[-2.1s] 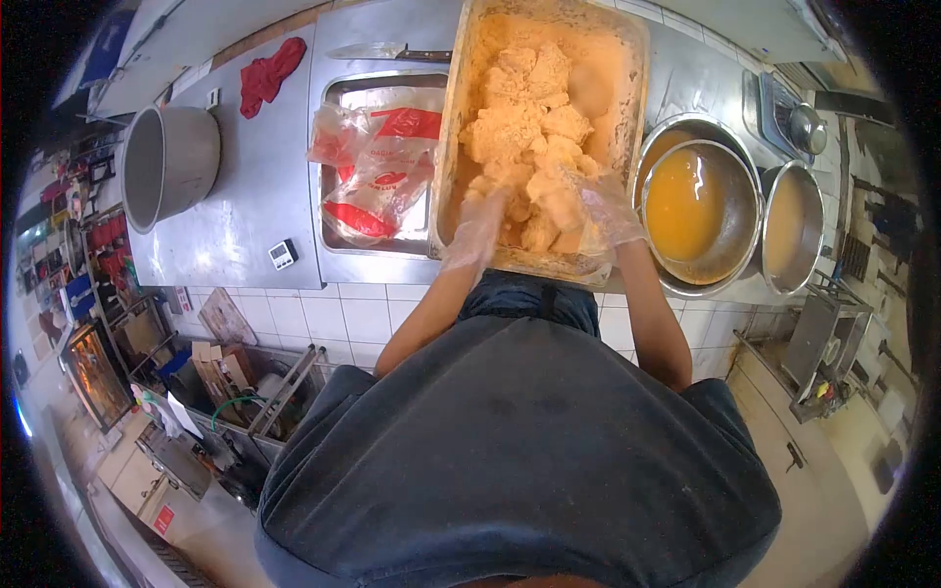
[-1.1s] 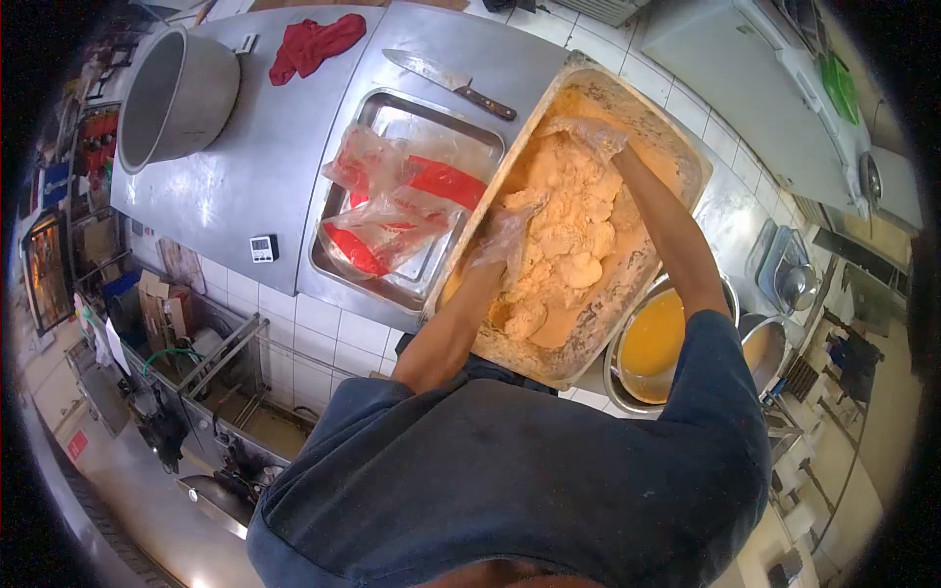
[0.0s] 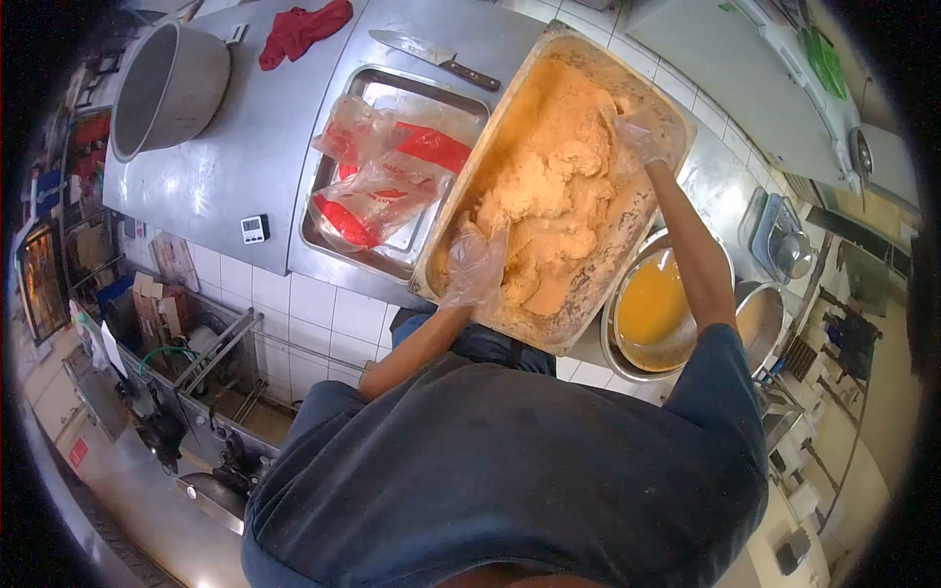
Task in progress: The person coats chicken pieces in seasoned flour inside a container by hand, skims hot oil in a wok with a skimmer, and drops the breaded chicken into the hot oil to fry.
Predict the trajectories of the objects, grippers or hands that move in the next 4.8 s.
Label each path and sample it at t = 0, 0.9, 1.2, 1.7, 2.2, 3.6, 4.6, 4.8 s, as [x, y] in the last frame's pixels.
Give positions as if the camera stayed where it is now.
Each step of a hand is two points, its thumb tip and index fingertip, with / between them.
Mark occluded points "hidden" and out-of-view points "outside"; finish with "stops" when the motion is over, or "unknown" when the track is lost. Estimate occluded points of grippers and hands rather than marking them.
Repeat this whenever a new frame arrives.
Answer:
left hand: [503, 235]/[474, 216] [523, 182]/[529, 187] [547, 203]/[539, 195] [513, 229]/[481, 215] [537, 231]/[515, 219] [514, 254]/[487, 226] [527, 250]/[506, 235] [535, 257]/[504, 232]
right hand: [603, 130]/[614, 123] [589, 170]/[570, 167] [606, 210]/[591, 190] [602, 161]/[613, 143] [599, 175]/[589, 174] [578, 212]/[574, 216] [574, 244]/[565, 235] [564, 273]/[576, 260]

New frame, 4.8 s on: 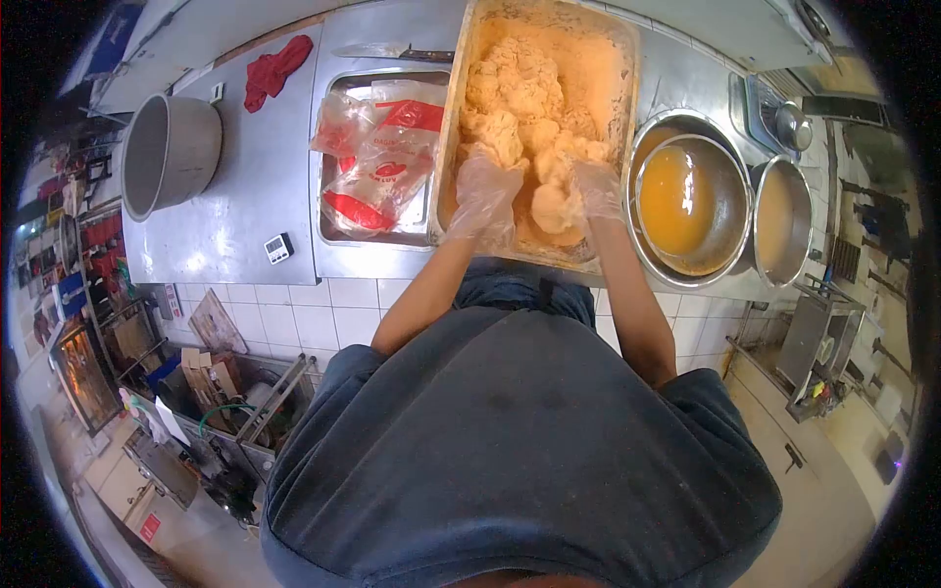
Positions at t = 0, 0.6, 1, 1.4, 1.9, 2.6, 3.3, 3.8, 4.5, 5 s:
heap of flour-coated chicken pieces: [529, 132] [528, 145] [529, 144] [533, 141] [531, 128] [518, 135] [572, 204] [574, 196] [562, 251] hidden
left hand: [531, 168]/[497, 160] [513, 200]/[498, 213] [522, 191]/[516, 200] [502, 193]/[506, 194] [522, 158]/[513, 141] [556, 211]/[554, 199] [587, 276]/[578, 268] [606, 280]/[603, 265] [471, 413]/[413, 373] [345, 540]/[338, 543]
right hand: [567, 181]/[575, 167] [563, 188]/[557, 201] [538, 203]/[538, 182] [559, 204]/[550, 187] [604, 154]/[588, 143] [559, 160]/[560, 151] [617, 174]/[620, 155] [635, 180]/[635, 171] [452, 273]/[449, 255] [290, 517]/[280, 515]

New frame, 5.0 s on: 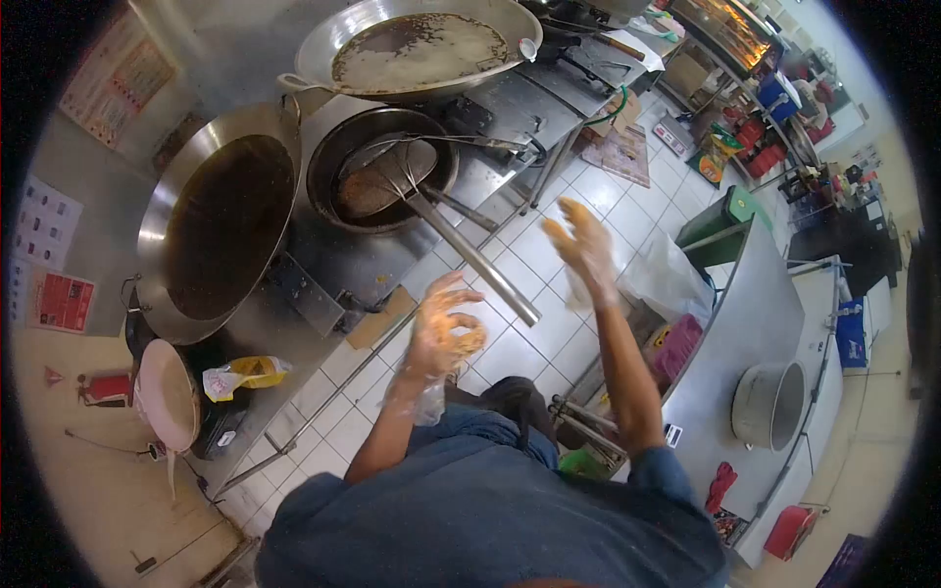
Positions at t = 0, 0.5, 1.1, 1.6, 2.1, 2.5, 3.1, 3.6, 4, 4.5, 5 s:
mesh skimmer with yellow handle: [404, 150] [395, 143] [384, 109] outside [467, 2] [476, 23] [461, 51] [402, 54] [389, 26] outside [359, 55]
left hand: [484, 339]/[461, 277] [495, 290]/[438, 286] [599, 230]/[540, 226] [565, 180]/[512, 166] [569, 55]/[557, 40] [541, 40]/[535, 31] [542, 49]/[539, 43] [543, 47]/[541, 40] [542, 49]/[538, 40] [536, 41]/[533, 36] [594, 90]/[585, 84]
right hand: [552, 221]/[562, 201] [487, 152]/[465, 141] [546, 109]/[517, 93] outside outside [569, 2]/[553, 6] [546, 13]/[529, 23] [486, 18]/[464, 20] outside/[456, 5] outside [526, 59]/[505, 48]

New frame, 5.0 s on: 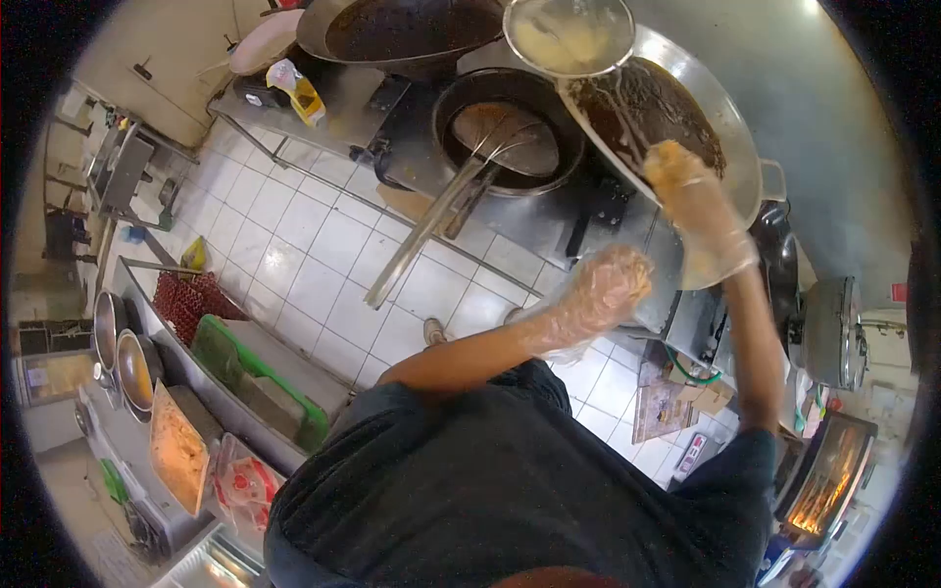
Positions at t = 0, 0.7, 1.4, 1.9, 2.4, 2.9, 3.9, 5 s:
mesh skimmer with yellow handle: [575, 40] [498, 128] [745, 121] [756, 157] [664, 133] [676, 67] [517, 79] [636, 54]
left hand: [644, 290]/[647, 275] [475, 302]/[472, 285] [580, 268]/[577, 281] [572, 271]/[572, 276] [575, 295]/[566, 303] [490, 314]/[484, 328] [369, 372]/[367, 377] [378, 378]/[377, 381]
right hand: [647, 193]/[650, 166] [544, 214]/[547, 188] [790, 215]/[792, 202] [800, 203]/[795, 199] [708, 155]/[695, 155] [705, 117]/[692, 111] [562, 248]/[575, 217] [757, 225]/[737, 175]

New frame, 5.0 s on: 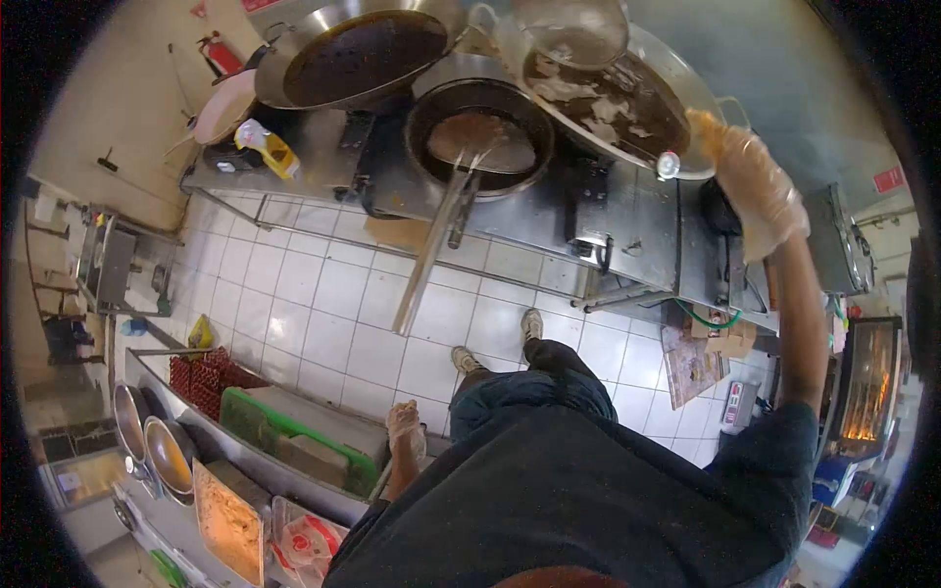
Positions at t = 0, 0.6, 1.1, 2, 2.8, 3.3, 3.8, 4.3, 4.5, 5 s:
rectangular metal flour tray: [229, 523] [229, 523] [229, 523] [229, 523] [229, 523] [229, 523] [229, 523] [256, 554] stops
heap of flour-coated chicken pieces: [231, 523] [231, 523] [231, 523] [231, 523] [231, 523] [231, 523] [231, 523] [231, 523] [257, 554] [260, 552]
mesh skimmer with yellow handle: [581, 32] [679, 151] [620, 101] [613, 42] [465, 78] [90, 463] stops
left hand: [415, 406]/[414, 410] [457, 417]/[448, 415] [477, 435]/[474, 438] [453, 445]/[451, 448] [386, 434]/[387, 437] [350, 496]/[346, 498] [291, 562]/[301, 561] outside outside outside
right hand: [730, 153]/[699, 114] [755, 135]/[748, 136] [671, 119]/[659, 122] [667, 83]/[654, 75] [542, 210]/[555, 202] [426, 228]/[437, 173] [232, 487]/[214, 473] [224, 507]/[233, 505] [227, 516]/[231, 510] [221, 517]/[223, 512]

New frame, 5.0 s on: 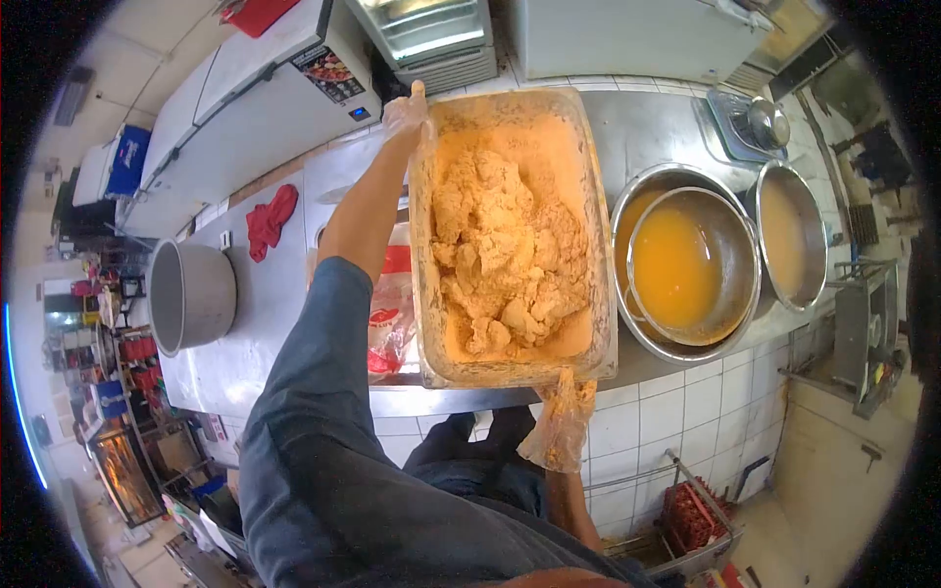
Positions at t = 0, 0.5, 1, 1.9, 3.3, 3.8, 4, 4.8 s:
rectangular metal flour tray: [512, 240] [469, 233] [309, 391] [293, 466] [335, 555] [340, 569] stops
heap of flour-coated chicken pieces: [504, 253] [447, 263] [308, 466] [301, 510] [279, 575] outside [340, 548] [320, 581]
left hand: [421, 83]/[408, 106] [306, 75]/[318, 97] [163, 407]/[190, 401] outside [404, 530]/[463, 515] outside outside outside
right hand: [567, 375]/[579, 355] [603, 390]/[604, 369] [459, 406]/[480, 350] [152, 286]/[174, 271] [120, 347]/[154, 351] [224, 520]/[243, 566] [358, 518]/[363, 532] [289, 501]/[281, 493]

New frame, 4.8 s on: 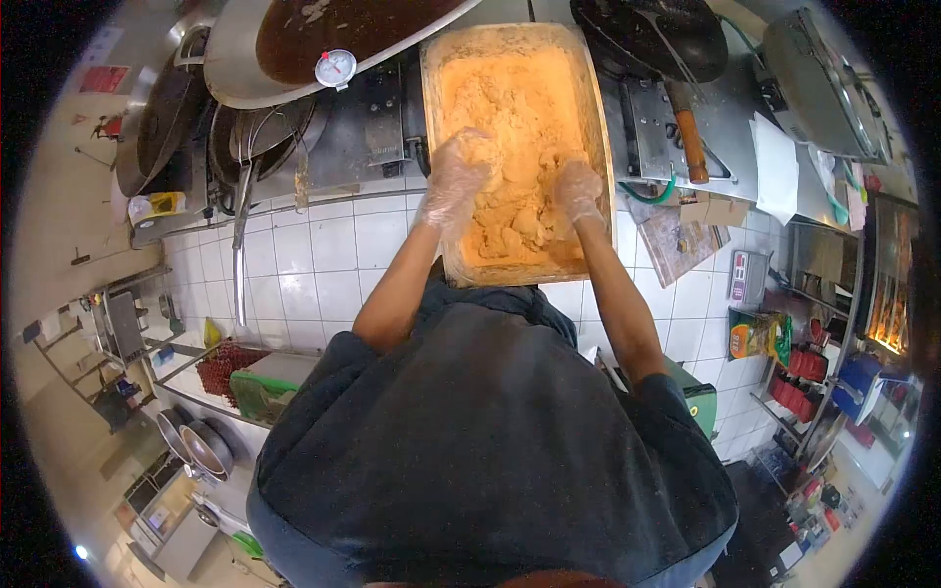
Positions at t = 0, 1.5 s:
left hand: [487, 167]/[487, 141] [500, 148]/[472, 126]
right hand: [556, 179]/[565, 179] [561, 131]/[556, 116]

